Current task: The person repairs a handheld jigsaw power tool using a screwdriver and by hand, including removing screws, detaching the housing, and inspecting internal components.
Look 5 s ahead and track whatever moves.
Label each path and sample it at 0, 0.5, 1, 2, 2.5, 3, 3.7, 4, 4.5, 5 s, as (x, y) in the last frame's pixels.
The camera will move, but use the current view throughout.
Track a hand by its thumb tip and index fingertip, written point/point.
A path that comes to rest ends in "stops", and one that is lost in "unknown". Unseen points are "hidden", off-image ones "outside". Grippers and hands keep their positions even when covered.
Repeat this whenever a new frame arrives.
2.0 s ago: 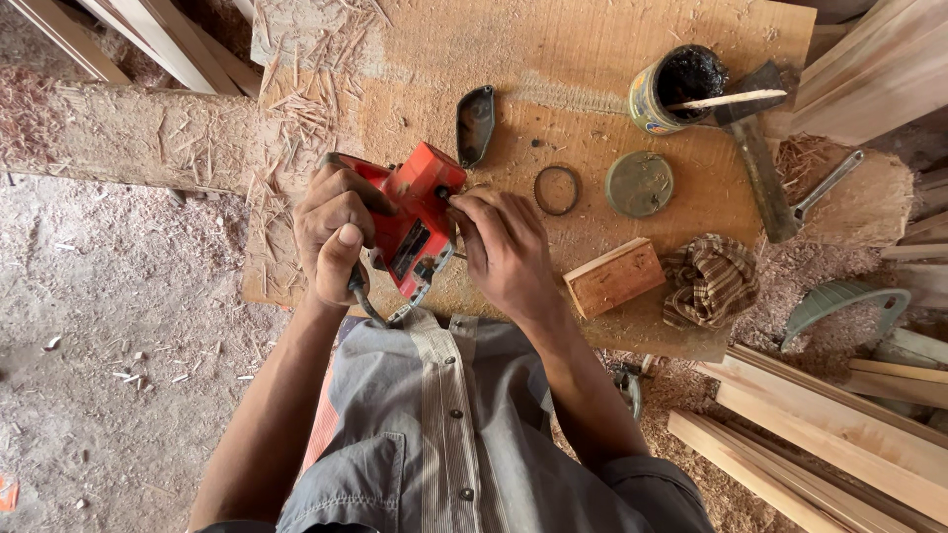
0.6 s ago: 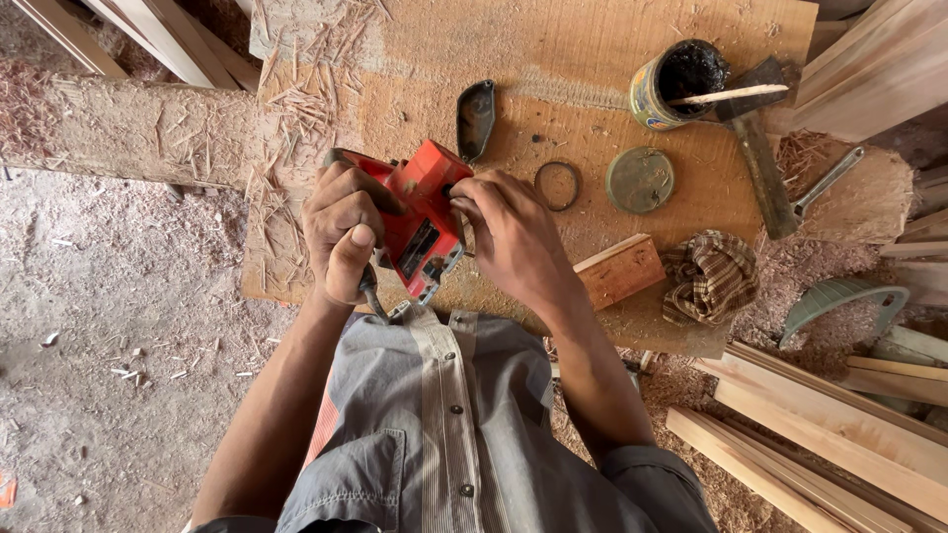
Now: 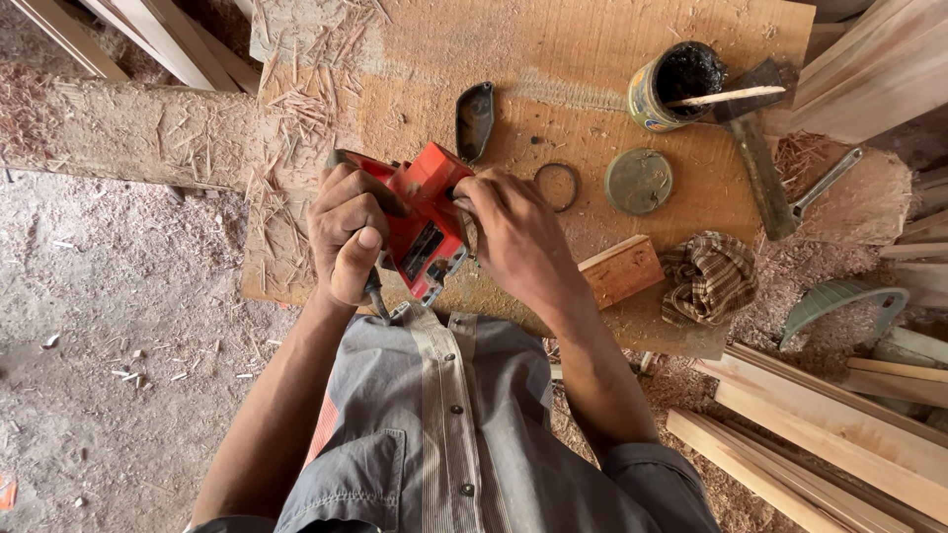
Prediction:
right hand: (488, 212)/(465, 191) (485, 215)/(463, 188) (482, 218)/(463, 193) (469, 214)/(465, 189) (473, 220)/(469, 196) (469, 219)/(466, 195) (461, 213)/(462, 193) (459, 210)/(464, 193) (461, 204)/(461, 193) (444, 207)/(444, 189)

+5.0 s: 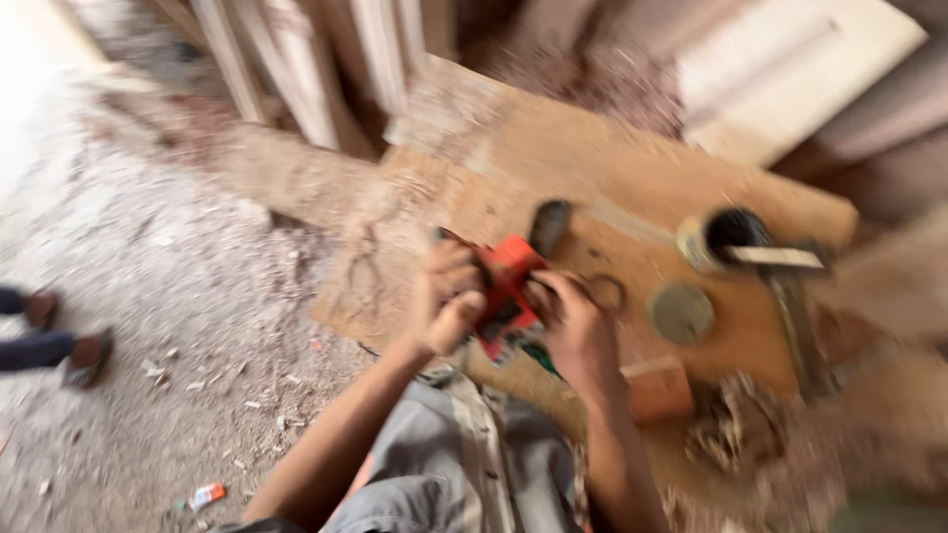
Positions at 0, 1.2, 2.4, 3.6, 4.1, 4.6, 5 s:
red power tool: (501, 293) (407, 292) (415, 286) (447, 297) (454, 299) stops
left hand: (484, 302)/(468, 303) (359, 310)/(386, 311) (376, 273)/(401, 275) (433, 274)/(432, 277) (442, 282)/(448, 279) (448, 285)/(444, 284) (445, 278)/(435, 278)
right hand: (534, 287)/(538, 273) (471, 270)/(474, 261) (482, 274)/(464, 256) (530, 292)/(519, 274) (520, 293)/(515, 273) (540, 295)/(519, 285) (537, 301)/(512, 277)

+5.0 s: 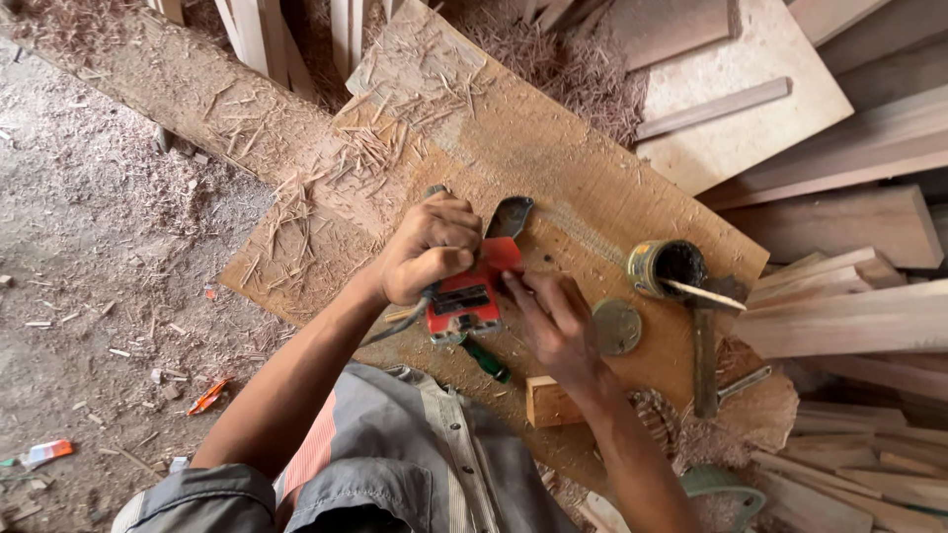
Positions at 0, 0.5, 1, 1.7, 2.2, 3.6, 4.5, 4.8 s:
red power tool: (467, 287) (466, 272) (472, 269) (469, 271) (470, 274) (476, 279) (460, 248) (449, 254)
small carbon brush with spring: hidden (499, 270) (501, 266) (500, 267) hidden hidden (492, 232) (473, 226)
left hand: (462, 266)/(440, 260) (452, 237)/(448, 252) (450, 237)/(433, 245) (452, 243)/(455, 249) (454, 251)/(451, 255) (459, 256)/(453, 261) (418, 231)/(409, 242) (393, 245)/(394, 260)
right hand: (525, 296)/(511, 270) (501, 289)/(517, 276) (498, 281)/(506, 275) (496, 287)/(509, 275) (499, 291)/(511, 274) (504, 293)/(518, 273) (543, 307)/(546, 301) (559, 263)/(564, 261)

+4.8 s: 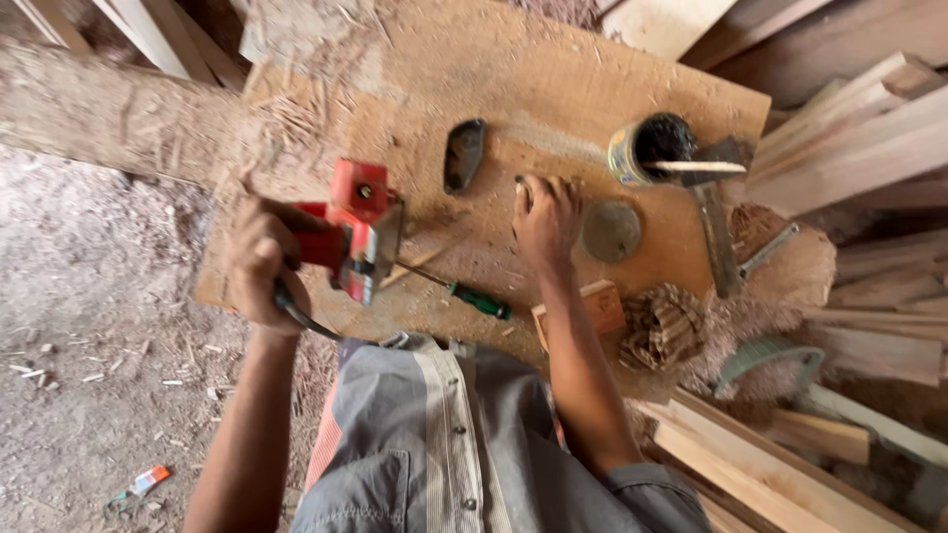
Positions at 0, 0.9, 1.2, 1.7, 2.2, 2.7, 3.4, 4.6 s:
red power tool: (348, 231) (331, 237) (353, 237) (381, 246) (381, 242) (377, 238) (369, 238) (365, 236)
small black screw cap: (520, 179) (498, 164) (473, 171) (467, 190) (468, 188) (467, 186) (459, 188) (457, 190)
left hand: (267, 244)/(292, 256) (293, 251)/(315, 241) (329, 254)/(340, 245) (356, 260)/(367, 247) (358, 255)/(366, 244) (354, 254)/(365, 242) (346, 253)/(360, 246) (341, 249)/(355, 240)
right hand: (522, 190)/(529, 184) (505, 160)/(504, 140) (493, 169)/(488, 145) (479, 182)/(472, 159) (479, 183)/(471, 166) (477, 185)/(471, 162) (477, 178)/(470, 160) (473, 186)/(469, 164)

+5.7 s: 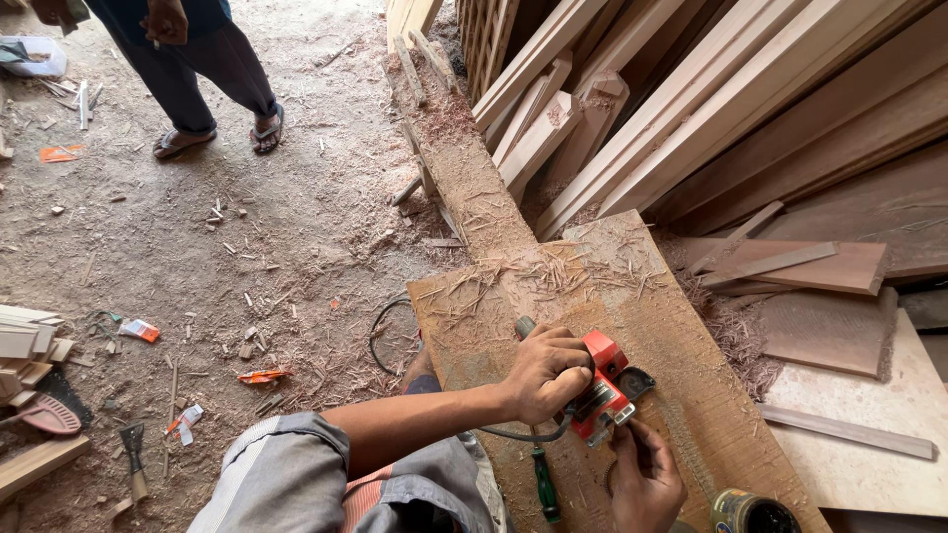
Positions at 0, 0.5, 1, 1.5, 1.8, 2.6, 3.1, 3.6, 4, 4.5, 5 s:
red power tool: (595, 386) (592, 379) (578, 384) (559, 374) (540, 364) (540, 358) (546, 363) (550, 368) (555, 372) (565, 379) (563, 380)
small black screw cap: (622, 425) (629, 426) (615, 418) (608, 420) (584, 404) (588, 411) (613, 433) (574, 398) (566, 375) (573, 387) hidden
left hand: (582, 378)/(578, 384) (579, 366)/(575, 371) (577, 374)/(546, 384) (543, 369)/(535, 372) (512, 365)/(501, 365) (498, 354)/(496, 360) (506, 359)/(498, 362) (513, 367)/(505, 370) (519, 376)/(510, 374) (532, 393)/(530, 386) (535, 396)/(537, 393)
right hand: (623, 433)/(628, 422) (632, 434)/(635, 419) (617, 427)/(621, 417) (609, 428)/(616, 415) (586, 418)/(594, 408) (583, 420)/(593, 408) (626, 444)/(611, 426) (576, 406)/(571, 402) (571, 383)/(569, 381) (577, 394)/(581, 395) (582, 389)/(587, 391)

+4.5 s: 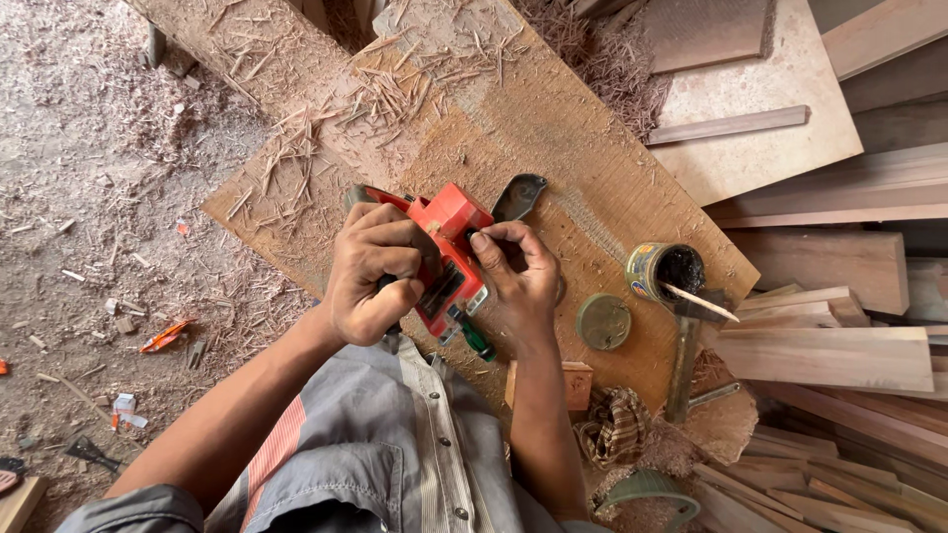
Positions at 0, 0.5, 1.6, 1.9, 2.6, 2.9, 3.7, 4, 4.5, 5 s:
red power tool: (444, 258) (442, 259) (467, 267) (460, 265) stops
green-handled screwdriver: (471, 333) (471, 333) (471, 333) (471, 333) (471, 333) (469, 326) (579, 330) (604, 317) (643, 311) (656, 312)
left hand: (410, 300)/(408, 288) (417, 300)/(419, 292) (478, 256)/(468, 194) (475, 245)/(474, 191) stops
right hand: (480, 240)/(485, 236) (480, 235)/(489, 231) (495, 241)/(498, 211) (488, 243)/(488, 211) (491, 258)/(497, 237) (454, 340)/(471, 328) (559, 364)/(571, 335) (581, 360)/(587, 323) (610, 356)/(627, 323) (626, 362)/(648, 332)

